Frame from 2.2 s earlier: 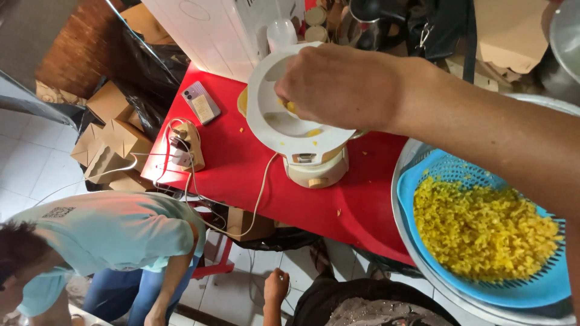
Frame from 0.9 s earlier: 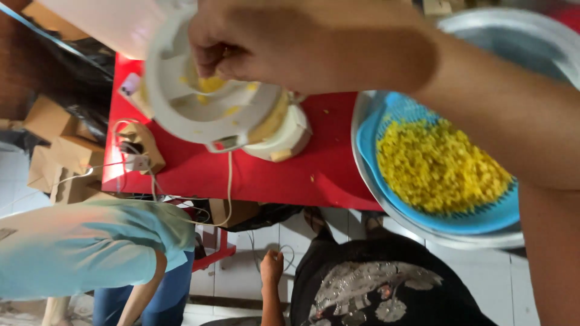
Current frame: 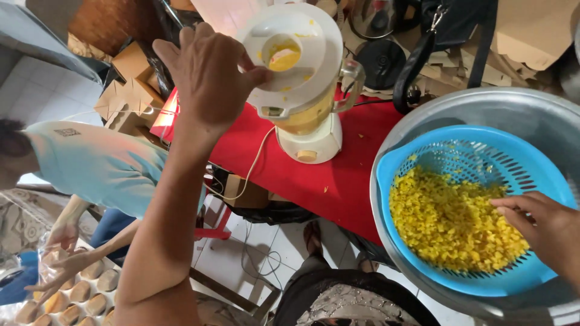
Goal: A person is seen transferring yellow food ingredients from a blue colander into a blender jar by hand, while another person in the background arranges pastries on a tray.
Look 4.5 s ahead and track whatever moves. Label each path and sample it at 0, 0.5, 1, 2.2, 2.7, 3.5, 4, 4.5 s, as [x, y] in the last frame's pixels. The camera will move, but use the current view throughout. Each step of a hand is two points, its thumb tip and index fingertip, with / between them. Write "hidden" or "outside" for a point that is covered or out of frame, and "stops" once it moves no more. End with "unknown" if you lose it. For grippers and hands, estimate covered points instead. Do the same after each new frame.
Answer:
left hand: [269, 71]/[250, 72] [261, 43]/[254, 44] unknown
right hand: [504, 211]/[494, 202] [499, 205]/[490, 194] [498, 215]/[485, 209] [483, 208]/[493, 214] [453, 186]/[441, 197] [444, 209]/[439, 218] [471, 176]/[455, 177] [420, 211]/[411, 206]

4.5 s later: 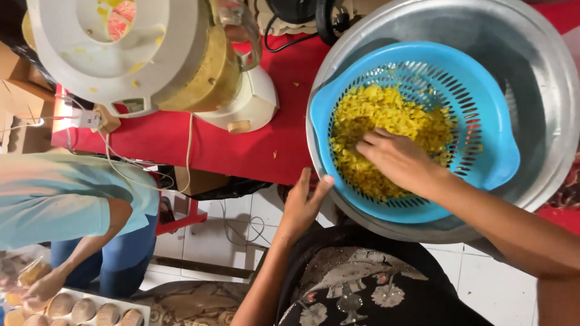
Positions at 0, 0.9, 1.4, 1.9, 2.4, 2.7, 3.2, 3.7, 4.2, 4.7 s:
handful of chopped yellow food: hidden hidden hidden [395, 139] [418, 147] [366, 67] outside [112, 4] [107, 5] [106, 11]
left hand: [329, 173]/[308, 168] [253, 241]/[252, 244] [259, 230]/[257, 230] [259, 224]/[257, 223] [257, 225]/[254, 224] [256, 225]/[253, 225] [248, 232]/[246, 233] [242, 224]/[239, 224] stops
right hand: [370, 154]/[360, 150] [377, 155]/[376, 133] [397, 151]/[375, 141] [384, 145]/[376, 143] [415, 144]/[419, 152] [351, 96]/[325, 75] [83, 19]/[75, 11] [117, 31]/[100, 13] [104, 28]/[104, 20] [101, 29]/[117, 30]

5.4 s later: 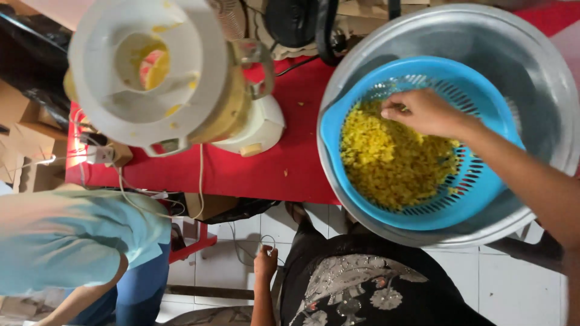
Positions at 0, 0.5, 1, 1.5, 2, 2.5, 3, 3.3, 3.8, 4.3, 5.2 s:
handful of chopped yellow food: hidden hidden hidden [413, 159] [389, 84] [118, 49] [137, 73] [146, 73] [144, 71] [153, 71] hidden
left hand: [275, 248]/[272, 249] [289, 245]/[285, 244] [287, 246]/[284, 245] [282, 246]/[277, 244] [274, 245]/[269, 245] [267, 250]/[265, 250] [264, 243]/[261, 243] [262, 249]/[260, 249] [263, 247]/[260, 247] [265, 249]/[262, 249] [276, 249]/[273, 248]
right hand: [382, 114]/[379, 112] [401, 148]/[396, 134] [419, 182]/[385, 171] [408, 167]/[401, 158] [373, 112]/[348, 102] [119, 69]/[93, 54] [145, 73]/[127, 69] [151, 80]/[133, 67] [153, 80]/[134, 71] [167, 62]/[146, 69] [370, 125]/[367, 117]

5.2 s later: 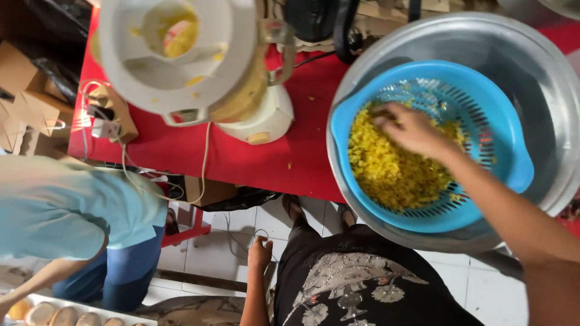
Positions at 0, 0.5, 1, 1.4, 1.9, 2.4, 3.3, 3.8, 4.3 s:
handful of chopped yellow food: hidden hidden [414, 146] [392, 90] [154, 25] [165, 25] [152, 23] hidden hidden
left hand: [270, 242]/[267, 241] [277, 242]/[273, 241] [277, 239]/[271, 237] [268, 245]/[263, 245] [261, 248]/[258, 249] [261, 243]/[257, 244] stops
right hand: [377, 124]/[375, 116] [402, 177]/[387, 158] [408, 155]/[399, 147] [387, 108]/[368, 88] [153, 40]/[125, 11] [176, 47]/[151, 26] [150, 32]/[154, 30] [128, 17]/[135, 22] [198, 50]/[202, 44]

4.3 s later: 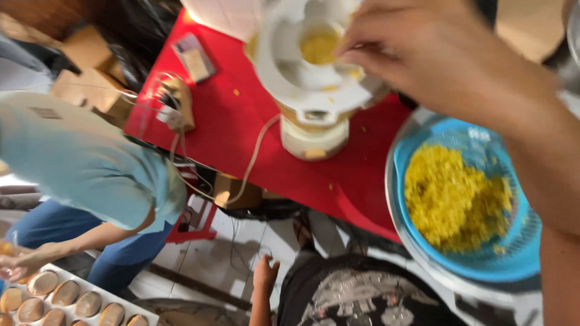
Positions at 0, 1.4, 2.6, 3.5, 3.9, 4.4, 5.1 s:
handful of chopped yellow food: hidden hidden [482, 90] [311, 53] [306, 49] [310, 58] hidden
left hand: [279, 263]/[272, 260] [293, 263]/[288, 261] [281, 263]/[276, 260] [277, 256]/[270, 257] stops
right hand: [349, 64]/[349, 60] [454, 222]/[436, 214] [469, 117]/[446, 90] [326, 52]/[308, 56] [338, 64]/[317, 63] [369, 51]/[313, 50] [361, 69]/[360, 59]

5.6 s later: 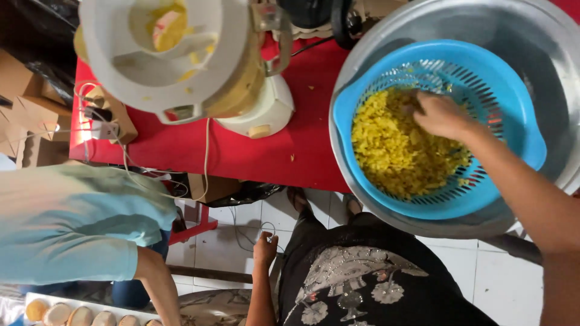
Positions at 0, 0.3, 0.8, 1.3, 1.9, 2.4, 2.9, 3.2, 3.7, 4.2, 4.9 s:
handful of chopped yellow food: hidden hidden hidden hidden [436, 133] [438, 134] [285, 17] [142, 19] [146, 20] [171, 31] hidden
right hand: [414, 113]/[417, 95] [421, 126]/[422, 114] [412, 165]/[406, 150] [414, 179]/[401, 165] [422, 141]/[416, 133] [425, 147]/[420, 142] [282, 57]/[254, 32] [142, 43]/[133, 35] [151, 33]/[161, 37] [164, 22]/[174, 39] [150, 25]/[149, 42]

